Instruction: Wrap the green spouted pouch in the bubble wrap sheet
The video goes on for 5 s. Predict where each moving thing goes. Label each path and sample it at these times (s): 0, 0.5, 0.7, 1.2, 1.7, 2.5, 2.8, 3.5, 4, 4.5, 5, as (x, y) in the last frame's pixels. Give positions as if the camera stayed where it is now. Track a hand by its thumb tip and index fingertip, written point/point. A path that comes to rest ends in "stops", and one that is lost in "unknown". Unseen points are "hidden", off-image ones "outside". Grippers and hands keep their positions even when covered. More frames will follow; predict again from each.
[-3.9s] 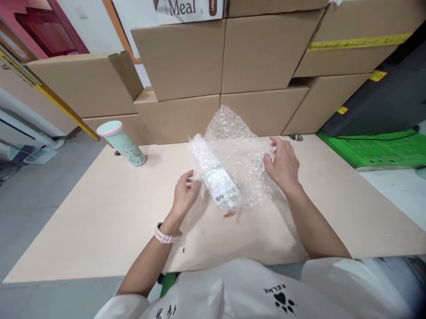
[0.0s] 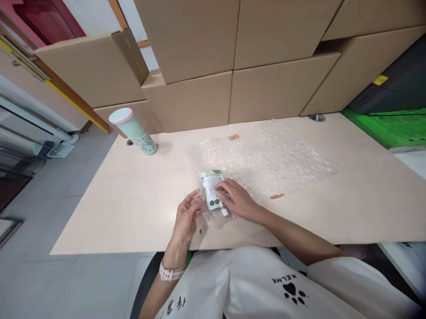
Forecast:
green spouted pouch: (214, 190) (233, 180) (234, 180) (234, 183) (232, 192) (235, 183) (249, 178) (249, 181) (260, 174) stops
clear bubble wrap sheet: (260, 166) (257, 158) (257, 156) (258, 161) (252, 167) (268, 166) (272, 166) (269, 168) (266, 164) (265, 165) (262, 163)
left hand: (204, 199)/(200, 191) (254, 198)/(258, 186) (250, 197)/(253, 185) (256, 187)/(250, 183) (246, 174)/(243, 180) (237, 194)/(232, 180) (259, 203)/(266, 186) (243, 196)/(231, 179) (263, 197)/(272, 182) (273, 194)/(281, 185) (269, 201)/(280, 189)
right hand: (218, 195)/(215, 192) (247, 174)/(246, 189) (251, 173)/(248, 176) (256, 174)/(251, 175) (255, 178)/(252, 180) (242, 198)/(236, 195) (258, 196)/(256, 199) (265, 184)/(253, 181) (266, 188)/(257, 191) (289, 173)/(297, 178) (276, 173)/(266, 173)

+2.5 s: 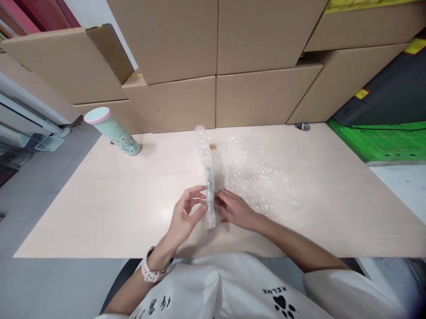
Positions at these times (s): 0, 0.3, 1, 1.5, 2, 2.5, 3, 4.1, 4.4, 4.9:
green spouted pouch: (210, 191) (225, 186) (225, 189) (234, 183) (241, 184) (237, 184) (234, 183) (224, 180) stops
clear bubble wrap sheet: (243, 175) (248, 175) (246, 177) (242, 173) (245, 172) (239, 171) (233, 169) (225, 181) stops
left hand: (207, 204)/(205, 188) (233, 212)/(240, 195) (218, 204)/(209, 186) (236, 207)/(243, 192) (249, 203)/(257, 194) (244, 210)/(254, 198) (245, 212)/(251, 202) (223, 183)/(221, 162) (224, 186)/(224, 167) (214, 176)/(211, 169)
right hand: (217, 206)/(212, 202) (233, 204)/(230, 208) (240, 193)/(230, 189) (240, 197)/(232, 200) (267, 182)/(275, 187) (251, 183)/(243, 182) (238, 183)/(236, 176) (226, 190)/(223, 170) (224, 191)/(222, 171) (231, 182)/(233, 177)

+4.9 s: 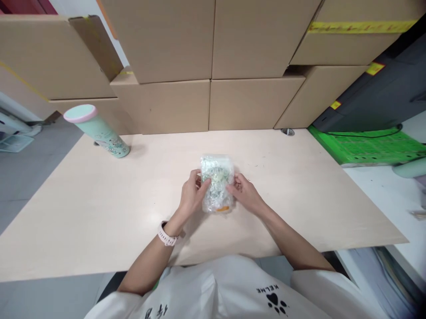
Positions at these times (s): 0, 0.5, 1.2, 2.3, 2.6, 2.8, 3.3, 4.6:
green spouted pouch: (217, 182) (218, 185) (212, 181) (211, 175) (211, 175) (210, 174) (196, 174) (213, 173)
clear bubble wrap sheet: (217, 183) (220, 176) (228, 163) (239, 165) (239, 165) (237, 166) (233, 166) (246, 166)
left hand: (209, 179)/(205, 172) (209, 178)/(202, 167) (231, 212)/(231, 191) (176, 187)/(172, 175) (196, 195)/(203, 186) (202, 198)/(205, 186) (168, 180)/(166, 171) (221, 196)/(226, 181)
right hand: (226, 185)/(227, 179) (232, 178)/(225, 175) (260, 166)/(252, 163) (232, 185)/(225, 183) (228, 182)/(224, 184) (219, 178)/(222, 179) (197, 179)/(198, 174) (221, 190)/(219, 194)

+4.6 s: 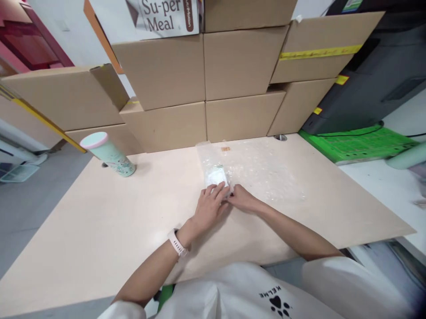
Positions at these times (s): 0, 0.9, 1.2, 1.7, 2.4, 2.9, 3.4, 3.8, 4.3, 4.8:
green spouted pouch: (217, 183) (220, 184) (233, 186) (235, 187) (235, 185) (230, 188) (227, 188) (224, 192) (229, 194) (223, 189)
clear bubble wrap sheet: (246, 173) (253, 174) (253, 174) (250, 175) (232, 174) (228, 174) (225, 177) (224, 183) (230, 199) (224, 194)
left hand: (226, 203)/(230, 189) (212, 186)/(203, 176) (235, 196)/(232, 180) (241, 202)/(246, 194) (244, 203)/(247, 189) (242, 201)/(244, 189) (236, 207)/(239, 195) (229, 197)/(232, 189) (202, 180)/(217, 171) (220, 191)/(205, 173)
right hand: (226, 198)/(225, 202) (232, 190)/(229, 182) (239, 179)/(226, 185) (246, 186)/(242, 188) (244, 204)/(238, 203) (249, 189)/(252, 194) (239, 191)/(236, 185) (229, 196)/(227, 190) (241, 199)/(237, 189) (226, 195)/(228, 176)

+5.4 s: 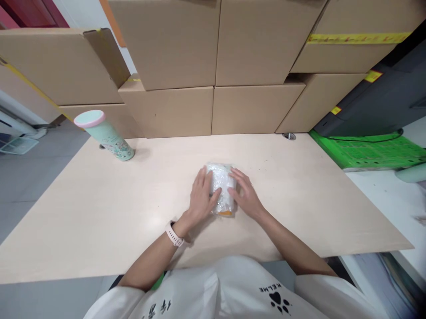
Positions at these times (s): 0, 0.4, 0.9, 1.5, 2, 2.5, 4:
green spouted pouch: (221, 186) (224, 184) (219, 185) (229, 187) (234, 186) (212, 192) (212, 189)
clear bubble wrap sheet: (221, 189) (226, 188) (219, 163) (230, 171) (236, 170) (231, 172) (246, 178)
left hand: (218, 187)/(213, 171) (214, 184)/(210, 175) (205, 177)/(204, 176) (213, 185)/(214, 179) (214, 179)/(212, 174) (189, 170)/(185, 165) (205, 193)/(185, 170)
right hand: (229, 187)/(228, 174) (237, 179)/(240, 172) (242, 157)/(234, 157) (250, 175)/(247, 176) (245, 169)/(242, 176) (226, 187)/(219, 184) (215, 192)/(217, 192)

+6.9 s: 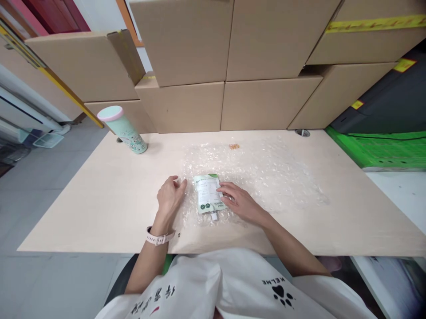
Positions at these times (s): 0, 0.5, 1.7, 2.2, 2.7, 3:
green spouted pouch: (209, 193) (206, 196) (242, 193) (225, 197) (216, 197) (217, 198)
clear bubble wrap sheet: (252, 179) (251, 179) (263, 178) (248, 181) (236, 181) (235, 180)
left hand: (186, 180)/(179, 178) (196, 186)/(192, 181) (250, 199)/(253, 187) (239, 195)/(236, 191) (235, 182)/(225, 191) (231, 176)/(223, 188)
right hand: (224, 198)/(216, 193) (218, 195)/(215, 184) unknown

